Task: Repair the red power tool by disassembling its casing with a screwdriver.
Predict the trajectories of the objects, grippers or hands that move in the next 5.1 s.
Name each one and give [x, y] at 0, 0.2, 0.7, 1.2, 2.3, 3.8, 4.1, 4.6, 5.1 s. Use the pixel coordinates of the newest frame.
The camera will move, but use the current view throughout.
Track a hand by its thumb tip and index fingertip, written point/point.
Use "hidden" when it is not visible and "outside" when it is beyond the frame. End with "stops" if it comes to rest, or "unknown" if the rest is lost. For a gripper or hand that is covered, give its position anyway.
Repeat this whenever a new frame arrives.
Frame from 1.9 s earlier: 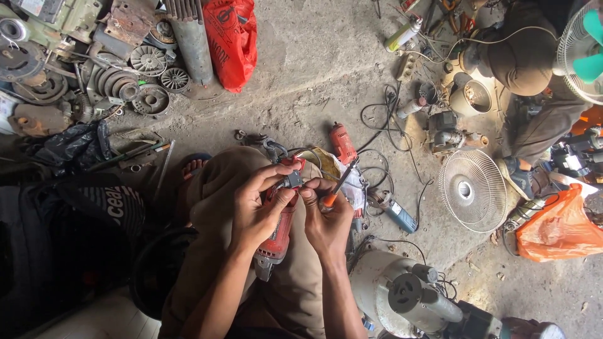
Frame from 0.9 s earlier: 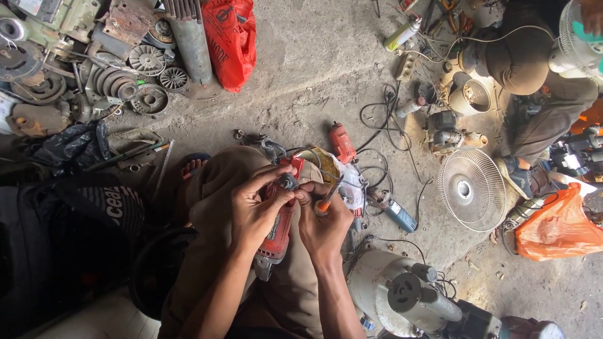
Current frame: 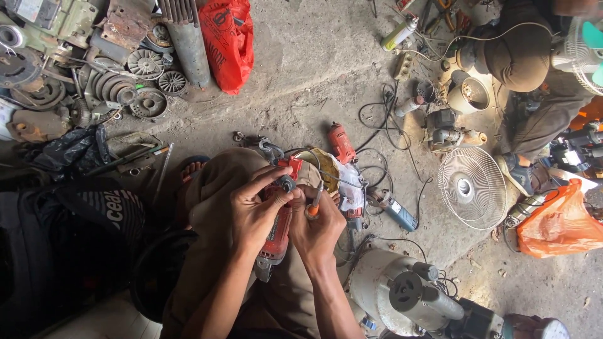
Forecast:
screwdriver with orange and clear handle: [315, 204] [319, 203] [314, 198] [318, 194] [303, 195] [313, 192] [319, 196] [316, 201] [311, 198]
left hand: [297, 189]/[291, 169] [292, 185]/[288, 172] [277, 185]/[280, 170] [278, 181]/[282, 163] [276, 177]/[281, 158] [270, 177]/[278, 161] [275, 181]/[277, 164] stops
right hand: [298, 187]/[296, 196] [304, 186]/[295, 196] [297, 189]/[292, 193] [296, 185]/[295, 194] [287, 188]/[288, 191] [281, 189]/[282, 191] [286, 191]/[289, 192] [289, 189]/[290, 190] [295, 183]/[291, 197]

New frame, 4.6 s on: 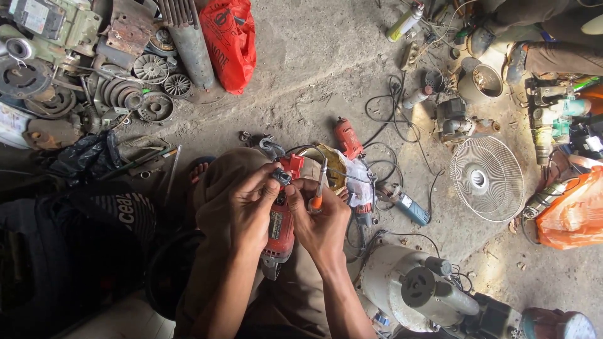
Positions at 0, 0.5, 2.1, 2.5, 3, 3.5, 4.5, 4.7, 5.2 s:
red power tool body: [282, 221] [281, 222] [283, 203] [287, 167] hidden hidden [292, 188] stops
screwdriver with orange and clear handle: [318, 197] [314, 194] [355, 166] [281, 112] [224, 115] [230, 109] [347, 184] [336, 179] [336, 179]
left hand: [276, 179]/[278, 164] [277, 179]/[280, 165] [271, 175]/[275, 166] [291, 175]/[290, 169] unknown
right hand: [291, 186]/[292, 187] [296, 180]/[293, 193] [344, 172]/[348, 162] [272, 117]/[270, 113] [228, 127]/[226, 123] [231, 121]/[234, 117] [363, 203]/[359, 185] [353, 197]/[346, 181] [355, 196]/[347, 181]

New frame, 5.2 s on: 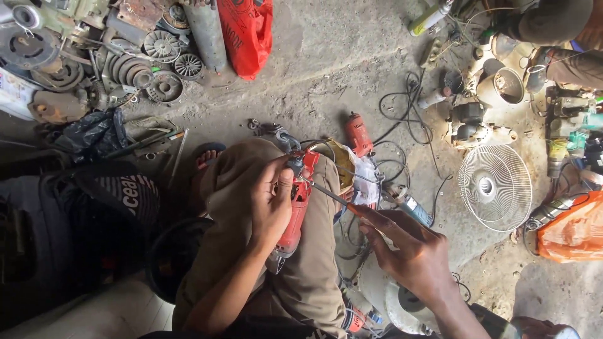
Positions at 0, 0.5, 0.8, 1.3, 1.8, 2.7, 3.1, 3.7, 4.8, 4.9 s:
screwdriver with orange and clear handle: [349, 205] [349, 206] [349, 209] [349, 211] [349, 212] [348, 212] [347, 213] [344, 216] [377, 199] [377, 187]
left hand: [287, 171]/[296, 159] [288, 171]/[297, 159] [289, 171]/[300, 161] [289, 172]/[300, 160] [290, 173]/[301, 163] [291, 174]/[302, 164] [291, 174]/[303, 166] [291, 173]/[302, 165] [284, 170]/[301, 172] [295, 173]/[310, 170]
right hand: [367, 225]/[360, 210] [369, 226]/[372, 209] [357, 236]/[372, 212] [358, 234]/[375, 211] [361, 235]/[377, 215] [356, 236]/[373, 216] [365, 229]/[366, 211] [346, 240]/[358, 211] [360, 231]/[368, 221] [348, 213]/[351, 202]

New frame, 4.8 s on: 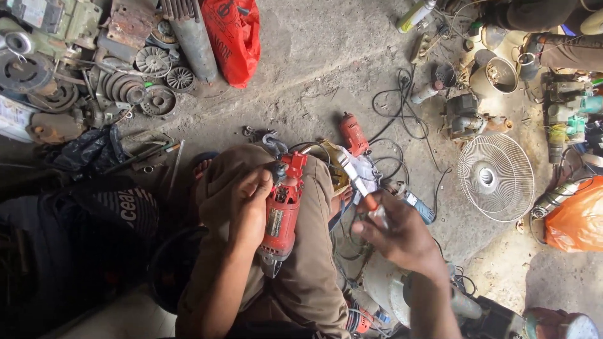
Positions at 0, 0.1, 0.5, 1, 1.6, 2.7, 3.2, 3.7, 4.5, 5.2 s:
red power tool body: [282, 214] [283, 214] [280, 220] [282, 220] [282, 221] [279, 228] stops
screwdriver with orange and clear handle: [366, 195] [365, 182] [297, 161] [317, 143] [304, 156] [306, 172] [348, 193] [340, 202] [332, 203] [314, 206]
left hand: [271, 172]/[289, 174] [281, 175]/[297, 170] [282, 175]/[293, 173] [290, 184]/[291, 176] [282, 179]/[286, 181] [309, 198]/[293, 162] [311, 196]/[297, 168] stops
right hand: [351, 228]/[358, 217] [337, 211]/[340, 199] [284, 183]/[287, 170] [303, 161]/[311, 174] [293, 170]/[297, 167] [301, 186]/[298, 174] [376, 193]/[376, 192] [405, 197]/[363, 199] [393, 206]/[367, 213] [347, 208]/[348, 200]

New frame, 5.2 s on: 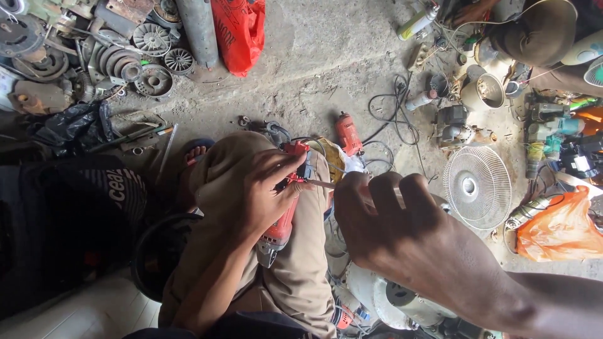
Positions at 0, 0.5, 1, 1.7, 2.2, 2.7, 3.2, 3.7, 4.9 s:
red power tool body: [282, 215] [283, 214] [285, 213] [286, 213] [288, 214] [288, 211] [288, 200] [287, 199] [281, 200]
screwdriver with orange and clear handle: [332, 186] [336, 188] [338, 189] [334, 185] [341, 190] [383, 187] [313, 142] [321, 134] [325, 132]
left hand: [315, 183]/[305, 154] [315, 183]/[307, 158] [317, 184]/[309, 159] [317, 180]/[311, 157] [317, 185]/[311, 163] [316, 185]/[309, 165] [312, 179]/[301, 155] [290, 174]/[290, 149] [282, 168]/[287, 155]
right hand: [365, 189]/[365, 182] [371, 183]/[371, 198] [376, 210]/[355, 178] [379, 202]/[362, 193] [379, 214]/[365, 205] [399, 210]/[387, 179] [296, 161]/[299, 152] [297, 157]/[309, 148] [312, 152]/[326, 148]

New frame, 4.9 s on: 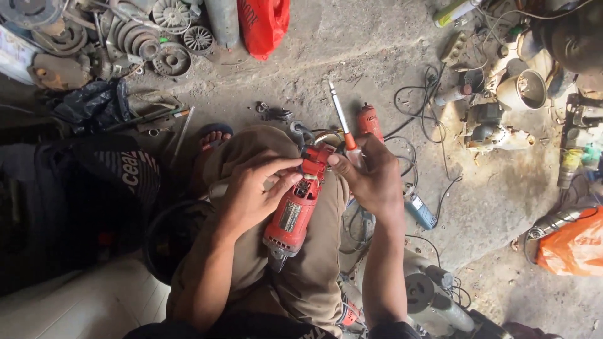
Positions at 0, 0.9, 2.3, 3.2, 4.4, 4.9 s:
red power tool body: [295, 207] [302, 206] [309, 204] [293, 212] [292, 218] [244, 212]
screwdriver with orange and clear handle: [348, 136] [359, 149] [319, 127] [308, 144] [279, 129] [192, 125]
left hand: [298, 174]/[305, 161] [309, 176]/[312, 159] [308, 180]/[295, 137] [303, 185]/[285, 139] [291, 168]/[273, 139] [197, 157]/[218, 136]
right hand: [332, 157]/[348, 152] [343, 164]/[357, 151] [317, 157]/[313, 141] [311, 157]/[302, 149] [281, 160]/[283, 149] [195, 153]/[228, 148]

